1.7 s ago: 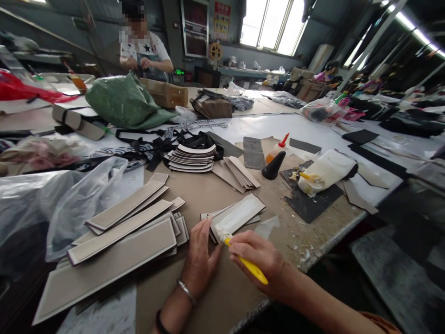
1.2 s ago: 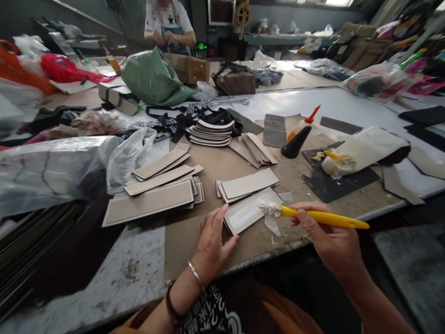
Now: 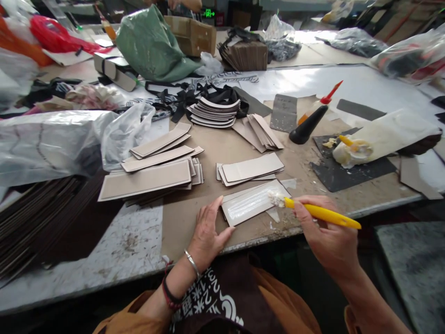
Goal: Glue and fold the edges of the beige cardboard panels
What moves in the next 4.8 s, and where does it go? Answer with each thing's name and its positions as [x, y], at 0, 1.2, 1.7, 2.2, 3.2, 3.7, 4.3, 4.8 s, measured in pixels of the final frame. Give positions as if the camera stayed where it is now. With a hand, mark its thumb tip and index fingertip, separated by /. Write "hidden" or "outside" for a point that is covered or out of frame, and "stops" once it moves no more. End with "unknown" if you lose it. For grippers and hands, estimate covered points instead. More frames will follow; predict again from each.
yellow-handled glue brush: [316, 212] [329, 185] [317, 179] [307, 174] [346, 158] [379, 166] [372, 125] [410, 96]
dark-edged beige panel: [254, 202] [254, 202] [256, 200] [258, 190] hidden hidden hidden hidden
left hand: [229, 225]/[222, 198] [228, 222]/[225, 199] [234, 223]/[225, 194] [226, 215]/[221, 184] unknown
right hand: [297, 204]/[294, 204] [318, 187]/[313, 192] unknown

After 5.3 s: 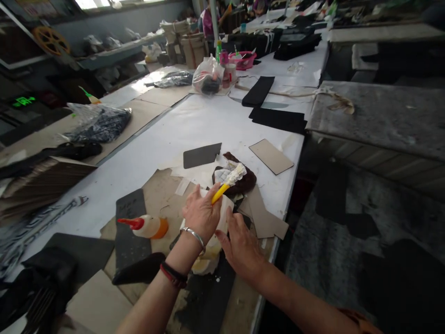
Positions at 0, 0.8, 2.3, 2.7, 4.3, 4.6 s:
yellow-handled glue brush: [222, 189] [231, 195] [221, 208] [224, 201] outside hidden
white plastic glue jug: [212, 223] [204, 225] [209, 224] [208, 219] [192, 266] [192, 266]
dark brown rag: [240, 178] [240, 178] [238, 217] [245, 202] hidden [240, 211]
left hand: [218, 197]/[217, 184] [231, 205]/[226, 193] [219, 214]/[217, 201] [224, 207]/[220, 195] outside outside
right hand: [221, 231]/[226, 209] [223, 228]/[222, 214] [239, 220]/[229, 210] [239, 228]/[230, 217] outside unknown

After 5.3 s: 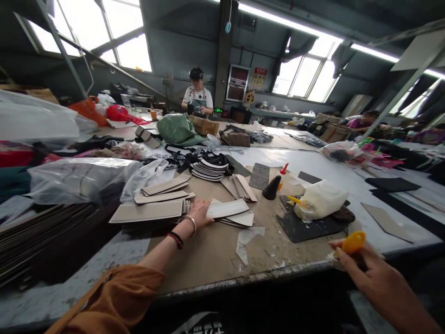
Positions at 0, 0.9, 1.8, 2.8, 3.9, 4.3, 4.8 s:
yellow-handled glue brush: hidden [253, 196] [261, 214] [270, 242] [244, 248] stops
dark-edged beige panel: [227, 209] [233, 237] [231, 228] [227, 237] [226, 241] stops
tan cardboard insert strip: hidden hidden [241, 198] [254, 232] [229, 245] stops
left hand: [213, 219]/[212, 201] [213, 266]/[216, 234] [227, 193]/[233, 200] [220, 250]/[217, 231] [209, 257]/[204, 230] stops

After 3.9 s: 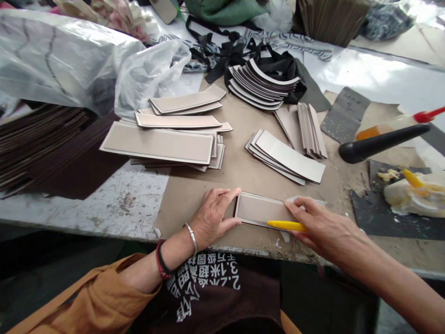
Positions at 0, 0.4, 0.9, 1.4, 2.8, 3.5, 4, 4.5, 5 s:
yellow-handled glue brush: [291, 225] [290, 227] [287, 225] [285, 224] [292, 254] [291, 255] [335, 225] [332, 221] [337, 223]
dark-edged beige panel: [268, 211] [268, 212] [267, 211] [266, 212] [275, 215] stops
tan cardboard insert strip: [268, 211] [268, 211] [267, 211] [266, 212] [276, 215] stops
left hand: [240, 221]/[241, 190] [239, 221]/[241, 191] [240, 221]/[241, 193] [241, 221]/[247, 202] [240, 221]/[248, 209] [269, 243]/[274, 219] [267, 240]/[273, 219] stops
right hand: [297, 225]/[288, 205] [298, 226]/[287, 205] [294, 225]/[285, 206] [294, 224]/[284, 208] [312, 247]/[292, 223] [307, 246]/[291, 223] [325, 227]/[322, 229] [315, 224]/[318, 231] [323, 227]/[327, 231]

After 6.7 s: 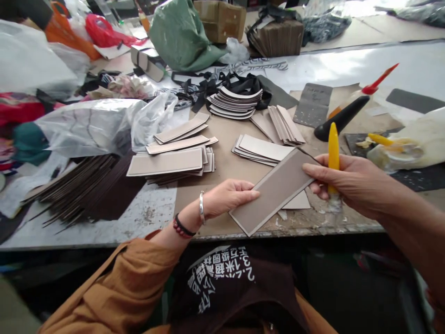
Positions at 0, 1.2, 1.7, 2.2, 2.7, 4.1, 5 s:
yellow-handled glue brush: [334, 162] [315, 170] [294, 186] [279, 183] [266, 180] [322, 200] [251, 234]
dark-edged beige panel: [275, 191] [269, 211] [258, 188] [244, 186] [178, 148] [179, 142] [179, 142]
tan cardboard insert strip: [275, 191] [269, 211] [258, 188] [244, 186] [178, 148] [179, 142] [179, 142]
dark-edged beige panel: [295, 200] [295, 200] [295, 200] [295, 200] [295, 200] [264, 194] [268, 190]
left hand: [265, 193]/[263, 200] [279, 196]/[278, 198] [264, 174]/[261, 172] [232, 164]/[238, 162] [167, 133]/[169, 125] [240, 210]/[239, 188] [236, 212]/[234, 190]
right hand: [300, 170]/[311, 174] [288, 175]/[291, 183] [271, 188]/[276, 196] unknown

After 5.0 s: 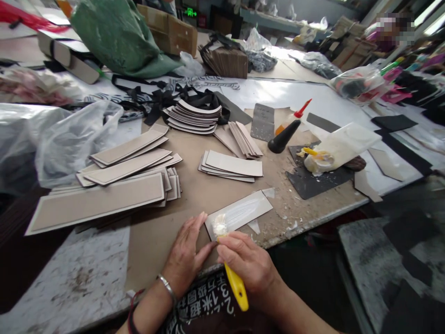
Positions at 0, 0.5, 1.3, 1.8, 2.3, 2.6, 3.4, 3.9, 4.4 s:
yellow-handled glue brush: [232, 269] [247, 249] [284, 227] [277, 239] [252, 238] [251, 241] [254, 143] hidden hidden
left hand: [211, 240]/[206, 215] [212, 241]/[204, 213] [212, 240]/[206, 216] [213, 238]/[210, 213] [215, 235]/[209, 207] [215, 236]/[209, 208] [210, 228]/[214, 201] stops
right hand: [229, 254]/[221, 247] [238, 247]/[229, 240] [273, 224]/[266, 215] [262, 239]/[253, 230] [242, 236]/[234, 229] [243, 239]/[236, 233] [248, 148]/[253, 150] unknown

